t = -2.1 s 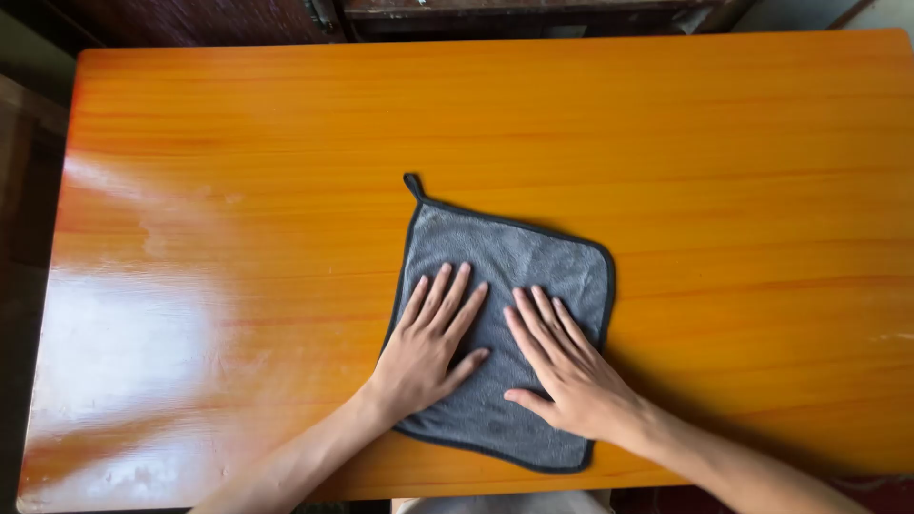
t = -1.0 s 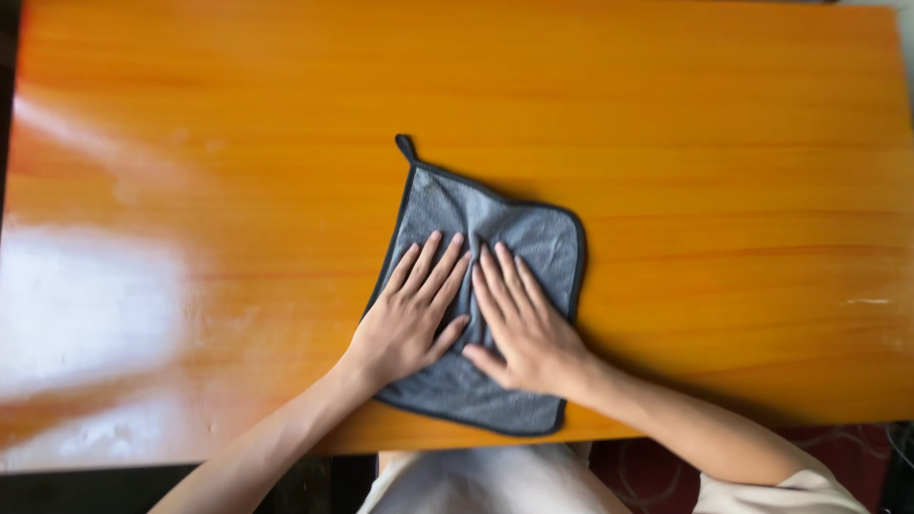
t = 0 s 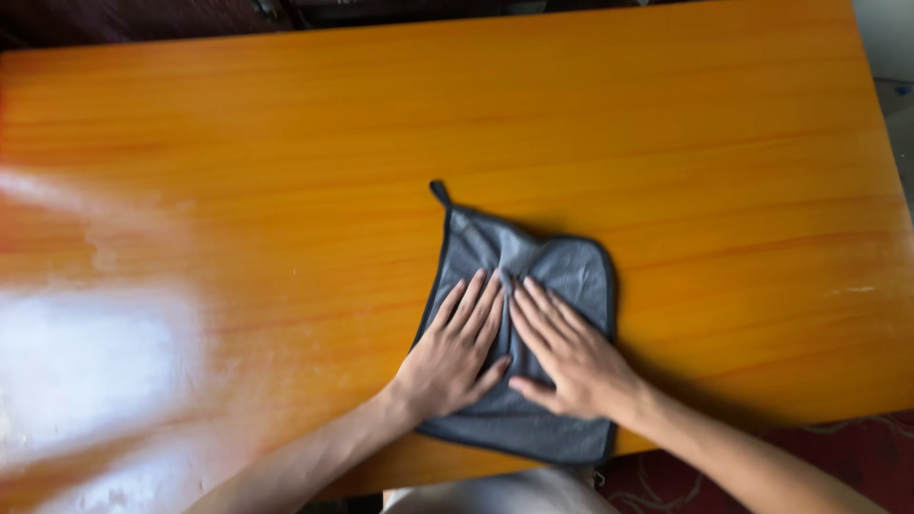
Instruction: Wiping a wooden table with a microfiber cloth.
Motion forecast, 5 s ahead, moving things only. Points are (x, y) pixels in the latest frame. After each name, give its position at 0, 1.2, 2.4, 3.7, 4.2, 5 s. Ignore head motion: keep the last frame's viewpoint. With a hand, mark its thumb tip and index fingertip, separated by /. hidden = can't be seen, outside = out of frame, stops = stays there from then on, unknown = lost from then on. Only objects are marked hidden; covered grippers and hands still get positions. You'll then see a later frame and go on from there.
gray microfiber cloth: (514, 340) (518, 302) (390, 115) (351, 301) (325, 202) (337, 134)
left hand: (509, 358)/(499, 290) (511, 313)/(501, 242) (380, 102)/(348, 44) (337, 298)/(309, 237) (313, 200)/(271, 138) (330, 131)/(303, 72)
right hand: (508, 379)/(515, 300) (519, 330)/(525, 260) (399, 102)/(383, 54) (352, 306)/(335, 239) (320, 199)/(294, 145) (346, 133)/(327, 79)

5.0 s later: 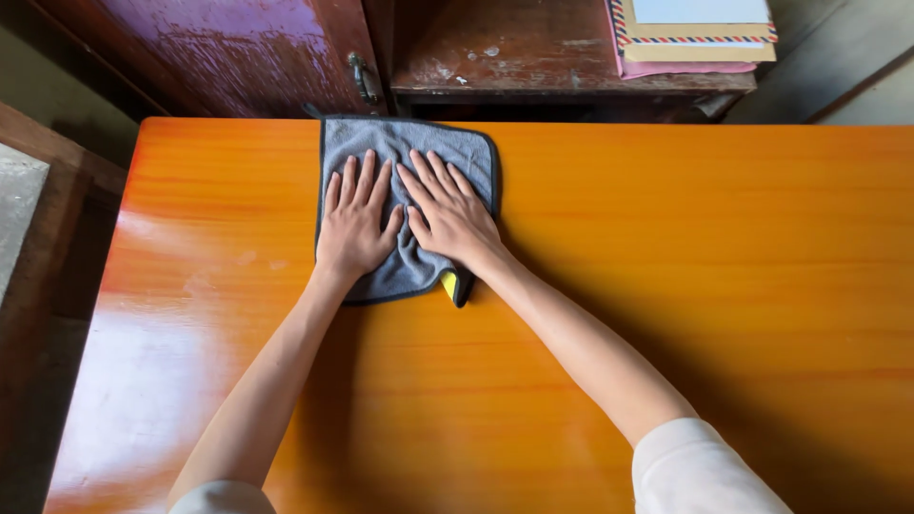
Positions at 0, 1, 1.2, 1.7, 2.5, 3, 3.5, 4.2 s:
gray microfiber cloth: (406, 208) (497, 338) (497, 296) (494, 372) (435, 346) (401, 350) (417, 328) (512, 262)
left hand: (400, 206)/(385, 157) (489, 345)/(473, 280) (491, 300)/(477, 239) (487, 379)/(470, 314) (430, 358)/(406, 301) (394, 355)/(360, 301) (413, 344)/(386, 295) (508, 271)/(493, 212)
right hand: (413, 208)/(404, 163) (498, 345)/(490, 287) (504, 300)/(495, 247) (496, 388)/(490, 325) (439, 365)/(430, 305) (399, 360)/(380, 299) (419, 340)/(404, 285) (511, 268)/(511, 212)

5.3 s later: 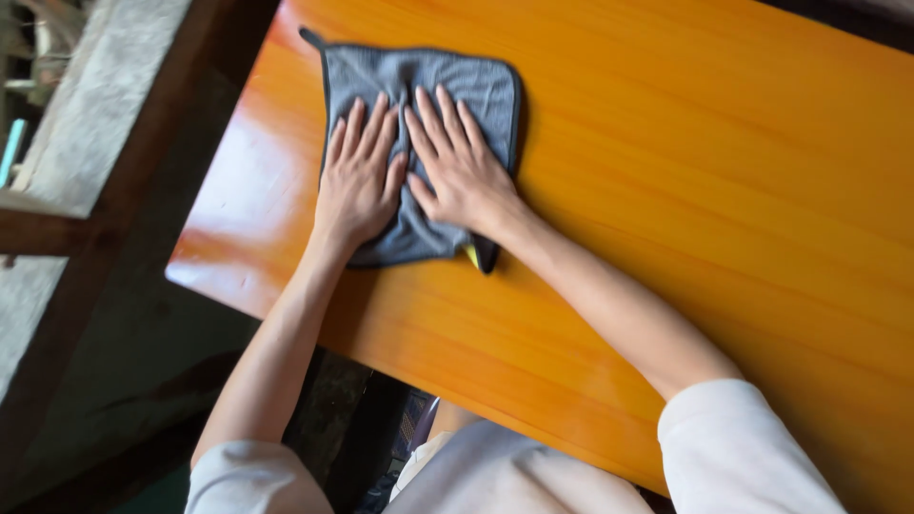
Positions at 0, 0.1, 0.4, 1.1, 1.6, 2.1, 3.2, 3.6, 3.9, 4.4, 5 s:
gray microfiber cloth: (416, 154) (407, 172) (384, 267) (538, 296) (589, 214) (603, 331) (619, 326) (654, 209) (644, 253) (618, 379) (720, 214)
left hand: (401, 155)/(389, 106) (394, 177)/(380, 127) (373, 270)/(353, 217) (535, 295)/(527, 226) (584, 216)/(589, 154) (598, 336)/(605, 262) (612, 331)/(625, 261) (654, 207)/(666, 143) (638, 267)/(650, 202) (609, 416)/(626, 333) (721, 228)/(745, 156)
right hand: (410, 173)/(412, 103) (403, 192)/(402, 123) (378, 287)/(372, 216) (529, 309)/(543, 239) (578, 234)/(607, 167) (590, 345)/(613, 280) (616, 333)/(638, 272) (659, 212)/(678, 157) (647, 258)/(670, 206) (612, 404)/(642, 347) (723, 220)/(753, 170)

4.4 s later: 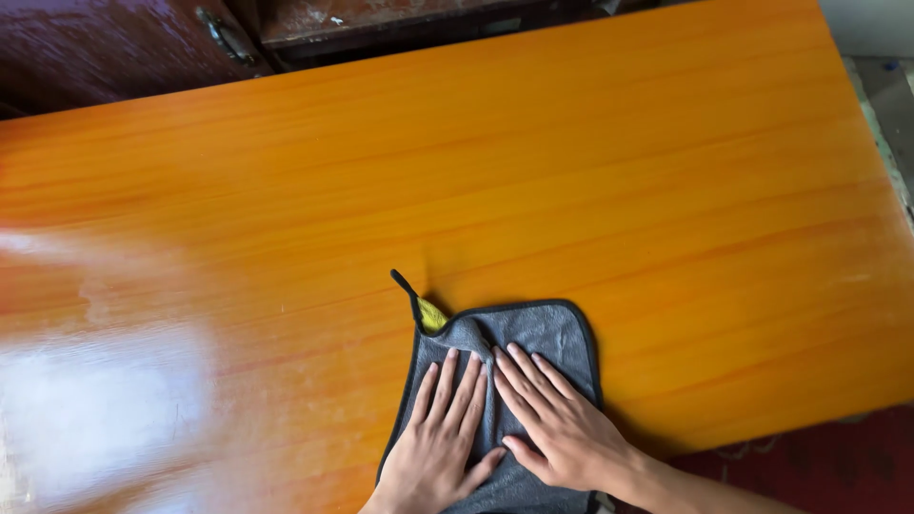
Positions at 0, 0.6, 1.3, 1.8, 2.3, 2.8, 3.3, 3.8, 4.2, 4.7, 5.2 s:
gray microfiber cloth: (497, 411) (491, 221) (506, 324) (487, 207) (497, 311) (552, 406) (638, 291) (544, 367) (639, 356) (707, 330) (871, 291)
left hand: (507, 451)/(478, 369) (497, 233)/(475, 170) (505, 343)/(485, 268) (486, 215)/(464, 150) (498, 333)/(472, 262) (562, 430)/(545, 348) (625, 288)/(627, 233) (532, 377)/(521, 314) (628, 388)/(625, 319) (581, 261)/(589, 222) (565, 264)/(565, 207)
right hand: (507, 435)/(502, 368) (497, 224)/(493, 173) (520, 342)/(518, 281) (499, 211)/(492, 157) (506, 332)/(502, 269) (565, 439)/(563, 371) (640, 308)/(655, 250) (543, 399)/(544, 325) (646, 383)/(642, 329) (655, 340)/(664, 286) (823, 272)/(861, 236)

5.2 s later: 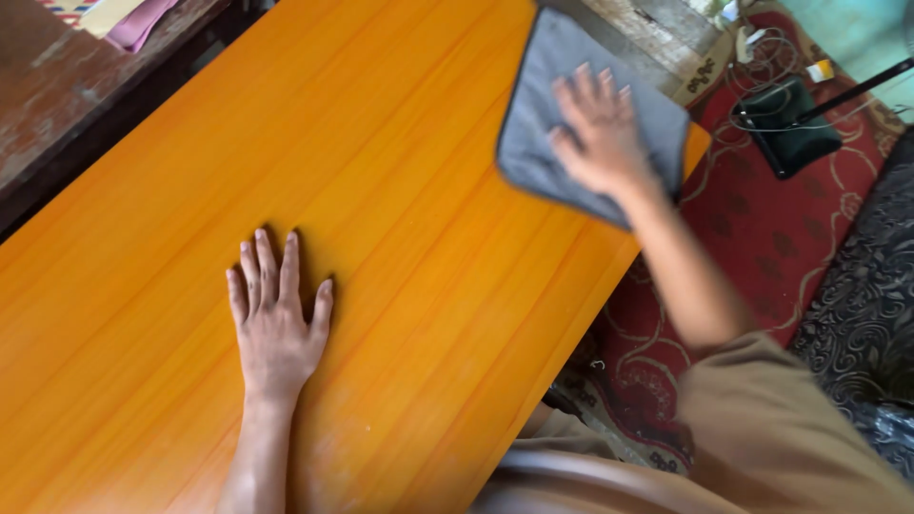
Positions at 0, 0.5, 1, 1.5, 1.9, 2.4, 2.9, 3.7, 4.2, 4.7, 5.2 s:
gray microfiber cloth: (594, 123) (486, 263) (628, 142) (518, 264) (647, 136) (649, 146) (564, 218) (527, 47) outside (303, 124) (323, 59)
left hand: (328, 284)/(287, 235) (329, 282)/(289, 233) (330, 284)/(291, 234) (330, 283)/(292, 233) (336, 282)/(298, 233) (333, 283)/(294, 233) (330, 286)/(289, 236) (334, 286)/(285, 236) (320, 290)/(272, 236) (317, 292)/(269, 241) (312, 285)/(261, 230)
right hand: (554, 131)/(561, 80) (467, 302)/(440, 255) (598, 134)/(616, 91) (492, 288)/(476, 236) (628, 122)/(646, 83) (642, 141)/(674, 102) (530, 260)/(535, 194) (495, 49)/outside outside (288, 179)/(239, 135) (295, 94)/(256, 48)

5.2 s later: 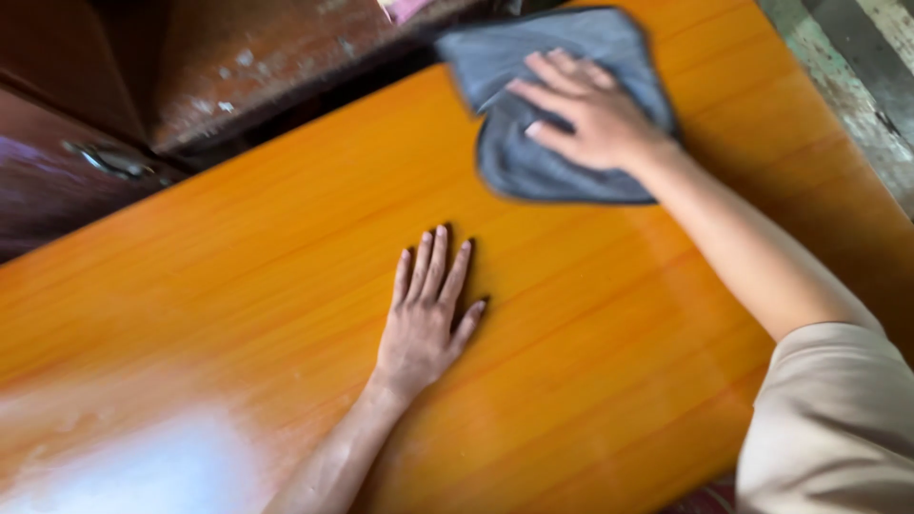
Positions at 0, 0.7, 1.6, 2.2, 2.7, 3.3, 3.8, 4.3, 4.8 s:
gray microfiber cloth: (568, 106) (641, 114) (679, 121) (648, 169) (568, 263) (761, 166) (589, 337) (831, 222) (626, 364)
right hand: (531, 130)/(514, 83) (592, 135)/(589, 83) (637, 124)/(644, 79) (599, 196)/(599, 139) (538, 294)/(518, 240) (701, 172)/(719, 120) (560, 382)/(540, 323) (783, 213)/(803, 167) (592, 407)/(582, 342)

